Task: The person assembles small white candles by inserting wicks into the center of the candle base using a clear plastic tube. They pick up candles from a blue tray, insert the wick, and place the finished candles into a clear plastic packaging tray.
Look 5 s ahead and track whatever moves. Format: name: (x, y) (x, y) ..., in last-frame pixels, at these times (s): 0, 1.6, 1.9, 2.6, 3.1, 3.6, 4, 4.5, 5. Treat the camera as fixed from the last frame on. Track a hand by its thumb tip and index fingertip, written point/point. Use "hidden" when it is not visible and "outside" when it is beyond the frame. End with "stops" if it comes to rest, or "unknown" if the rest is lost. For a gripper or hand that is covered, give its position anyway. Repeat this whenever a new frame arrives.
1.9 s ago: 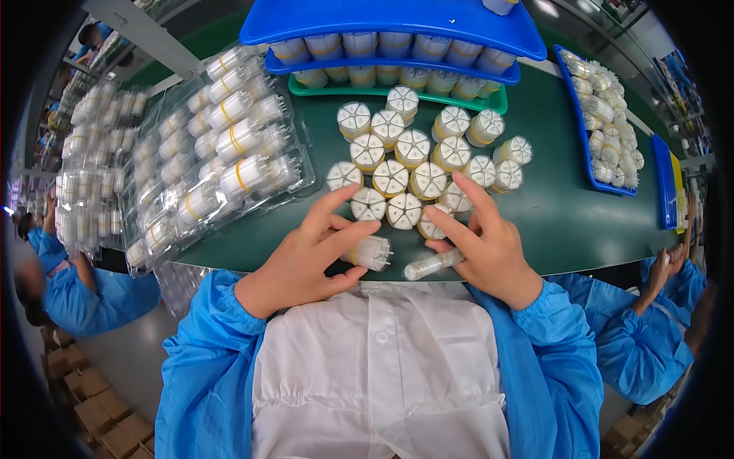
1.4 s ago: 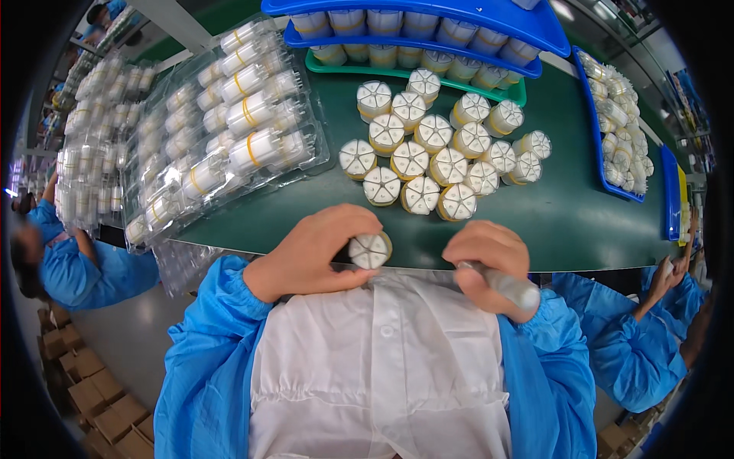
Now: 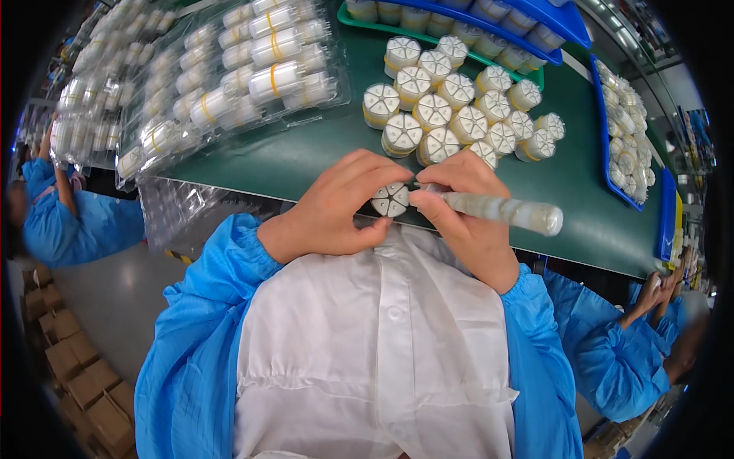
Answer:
clear tube-handled tool: (491, 208) (484, 202) (463, 201) (458, 201) (461, 187) (485, 205) (497, 216) (469, 210) (440, 220)
white candle bundle with yellow band: (390, 199) (383, 195) (382, 196) (379, 195) (378, 191) (335, 165) (207, 76) stops
white candle bundle with yellow band: (381, 103) (381, 103) (381, 103) (381, 103) (381, 103) (381, 103) (381, 103) (361, 131) (340, 162)
left hand: (382, 216)/(407, 175) (384, 212)/(387, 167) (387, 215)/(386, 166) (380, 208)/(377, 155) (376, 210)/(371, 158) (323, 181)/(313, 127) (189, 84)/(199, 54) (366, 136)/(397, 98) (349, 183)/(359, 138)
right hand: (410, 196)/(425, 182) (407, 175)/(412, 174) (395, 177)/(401, 176) (391, 175)/(399, 175) (390, 170)/(398, 168) (412, 177)/(417, 174) (425, 172)/(430, 168) (399, 224)/(403, 201) (390, 212)/(398, 182)

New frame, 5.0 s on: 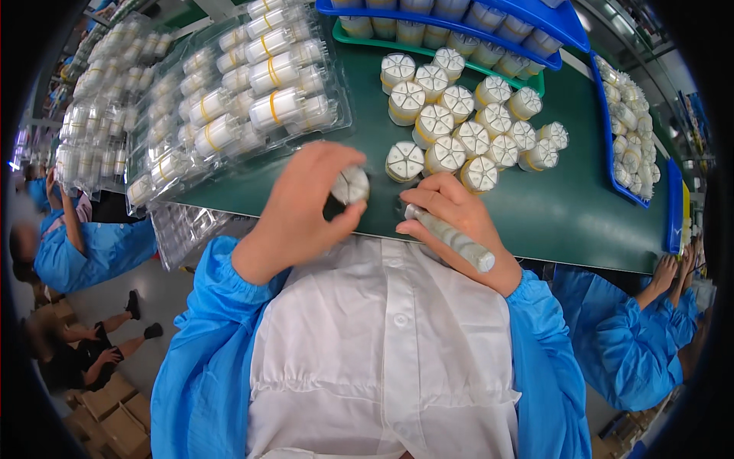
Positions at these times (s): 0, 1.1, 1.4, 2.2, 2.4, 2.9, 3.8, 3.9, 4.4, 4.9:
clear tube-handled tool: (450, 236) (503, 225) (491, 214) (486, 213) (494, 217) (502, 215) (512, 222) (510, 220) (515, 217) (499, 220)
white candle bundle with yellow band: (350, 185) (404, 213) (405, 214) (405, 211) (404, 208) (403, 208) (151, 133) (162, 139) stops
white candle bundle with yellow band: (404, 161) (404, 161) (404, 161) (404, 161) (404, 161) (404, 161) (404, 161) (404, 161) (408, 178) (411, 213)
left hand: (360, 204)/(367, 162) (411, 234)/(407, 186) (407, 237)/(408, 189) (403, 226)/(404, 180) (403, 231)/(406, 183) (400, 228)/(403, 180) (153, 150)/(143, 118) (150, 152)/(153, 117) (416, 212)/(414, 152) (417, 237)/(422, 188)
right hand: (401, 231)/(407, 202) (436, 215)/(442, 198) (432, 211)/(437, 195) (429, 209)/(435, 195) (433, 207)/(439, 191) (435, 205)/(440, 188) (452, 208)/(455, 191) (448, 207)/(451, 190) (452, 203)/(458, 186) (439, 211)/(444, 195)

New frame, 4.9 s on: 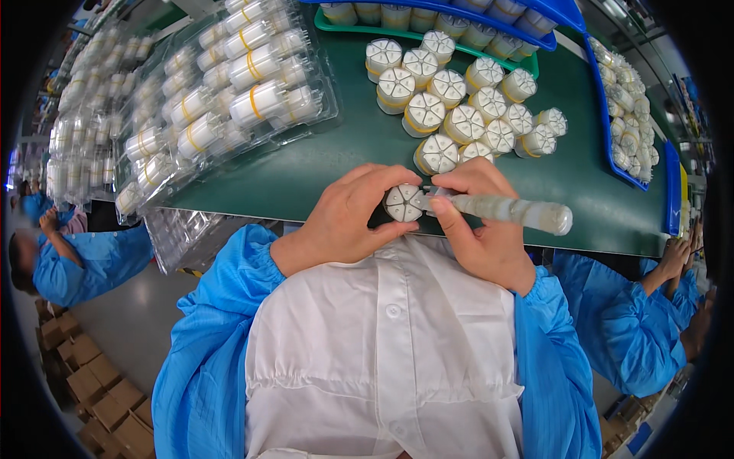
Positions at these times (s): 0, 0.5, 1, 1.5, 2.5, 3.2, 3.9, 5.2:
clear tube-handled tool: (497, 208) (494, 202) (492, 200) (493, 200) (487, 186) (516, 204) (496, 202) (539, 211)
white candle bundle with yellow band: (404, 203) (397, 198) (396, 195) (394, 195) (393, 191) (330, 173) (125, 168) (123, 165)
white candle bundle with yellow band: (437, 154) (437, 154) (437, 154) (437, 154) (437, 154) (437, 154) (437, 154) (422, 156)
left hand: (411, 228)/(414, 177) (398, 222)/(407, 173) (397, 219)/(402, 167) (392, 215)/(398, 159) (397, 215)/(401, 160) (339, 184)/(320, 135) (119, 159)/(118, 139) (421, 181)/(424, 132)
right hand: (433, 201)/(438, 183) (428, 195)/(434, 178) (426, 193)/(431, 175) (425, 191)/(429, 171) (418, 185)/(423, 166) (448, 192)/(448, 169) (438, 198)/(438, 173) (476, 186)/(482, 163)

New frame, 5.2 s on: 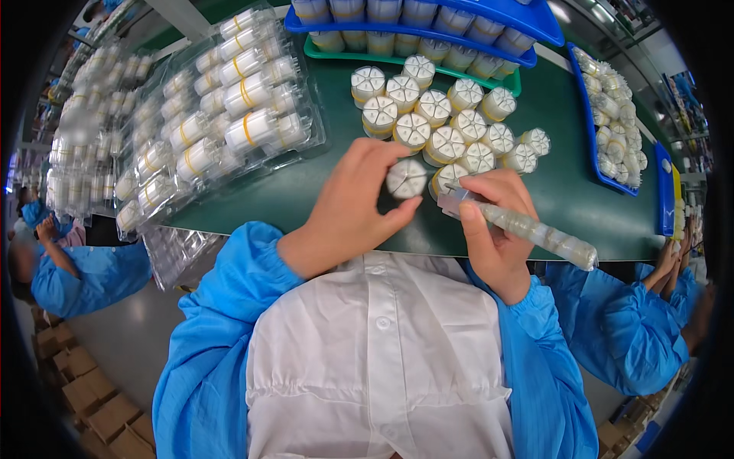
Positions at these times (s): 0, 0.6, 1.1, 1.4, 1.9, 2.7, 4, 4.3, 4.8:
clear tube-handled tool: (520, 226) (471, 226) (471, 217) (477, 214) (465, 211) (465, 203) (543, 221) (505, 216) (492, 215)
white candle bundle with yellow band: (406, 179) (388, 213) (384, 211) (381, 208) (379, 208) (372, 204) (310, 176) stops
white candle bundle with yellow band: (450, 181) (450, 181) (450, 181) (450, 181) hidden hidden (441, 201) (418, 216) (413, 211)
left hand: (407, 203)/(407, 156) (395, 234)/(390, 191) (388, 232)/(392, 189) (388, 228)/(385, 183) (384, 225)/(382, 180) (375, 228)/(378, 175) (436, 223)/(438, 179) (412, 236)/(423, 194) (415, 233)/(418, 182)
right hand: (457, 206)/(462, 183) (407, 221)/(417, 201) (406, 212)/(414, 196) (409, 208)/(416, 191) (400, 207)/(407, 190) (400, 203)/(406, 181) (487, 205)/(490, 188) (445, 210)/(451, 189) (432, 209)/(439, 189)

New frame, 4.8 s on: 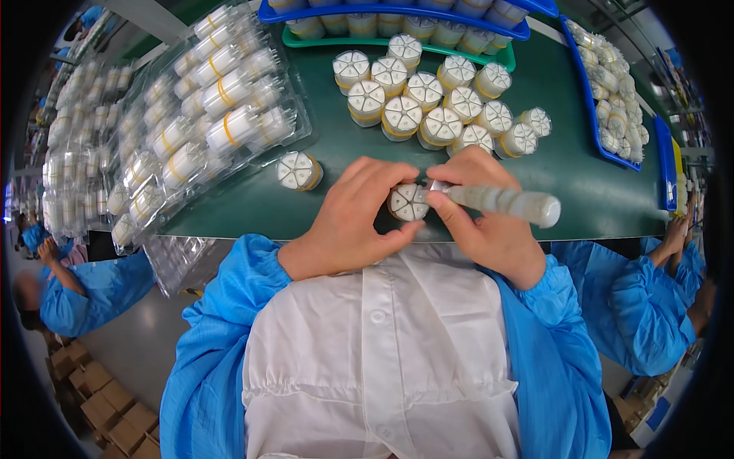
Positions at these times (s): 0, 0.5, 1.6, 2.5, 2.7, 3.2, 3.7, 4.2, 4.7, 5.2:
clear tube-handled tool: (493, 200) (492, 174) (496, 169) (491, 167) (507, 168) (527, 183) (504, 193) (493, 199) (493, 205) (493, 212)
white candle bundle with yellow band: (298, 171) (298, 171) (298, 171) (298, 171) (298, 171) (298, 171) (305, 167) (147, 81) (155, 84) (155, 84)
white candle bundle with yellow band: (408, 202) (405, 196) (405, 191) (407, 188) (401, 186) (369, 248) (274, 179) (210, 130) (173, 101) (173, 101)
left hand: (413, 221)/(413, 168) (405, 221)/(408, 165) (402, 214)/(408, 163) (404, 211)/(408, 158) (401, 208)/(403, 160) (335, 259)/(347, 207) (325, 199)/(308, 145) (161, 83)/(143, 69) (296, 142)/(283, 125) (396, 132)/(380, 83)
right hand: (429, 196)/(436, 175) (428, 187)/(431, 168) (433, 178)/(435, 157) (429, 179)/(430, 158) (438, 174)/(439, 153) (462, 179)/(464, 161) (444, 198)/(444, 178) (432, 205)/(433, 183) (436, 209)/(438, 187) (433, 213)/(437, 192)

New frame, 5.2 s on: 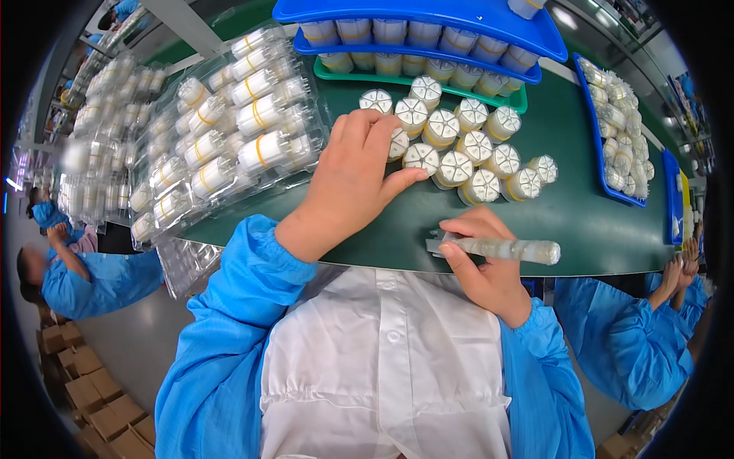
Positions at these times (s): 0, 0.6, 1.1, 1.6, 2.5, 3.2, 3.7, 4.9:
clear tube-handled tool: (495, 248) (489, 225) (476, 237) (478, 232) (485, 221) (478, 216) (517, 253) (515, 256)
white candle bundle with yellow band: (393, 142) (401, 231) (400, 230) (401, 230) (401, 229) (402, 227) (335, 189) (325, 192)
white candle bundle with yellow band: (420, 161) (420, 161) (420, 161) (420, 161) (420, 161) (420, 161) (420, 161) (436, 239)
left hand: (412, 169)/(401, 122) (402, 249)/(407, 211) (404, 250)/(403, 208) (395, 243)/(403, 200) (401, 255)/(406, 202) (401, 247)/(408, 198) (358, 205)/(362, 161) (438, 263)/(450, 205)
right hand: (440, 246)/(445, 227) (427, 224)/(433, 205) (419, 231)/(425, 217) (419, 228)/(424, 212) (426, 222)/(431, 205) (421, 221)/(424, 204) (467, 246)/(472, 231) (462, 243)/(471, 228)

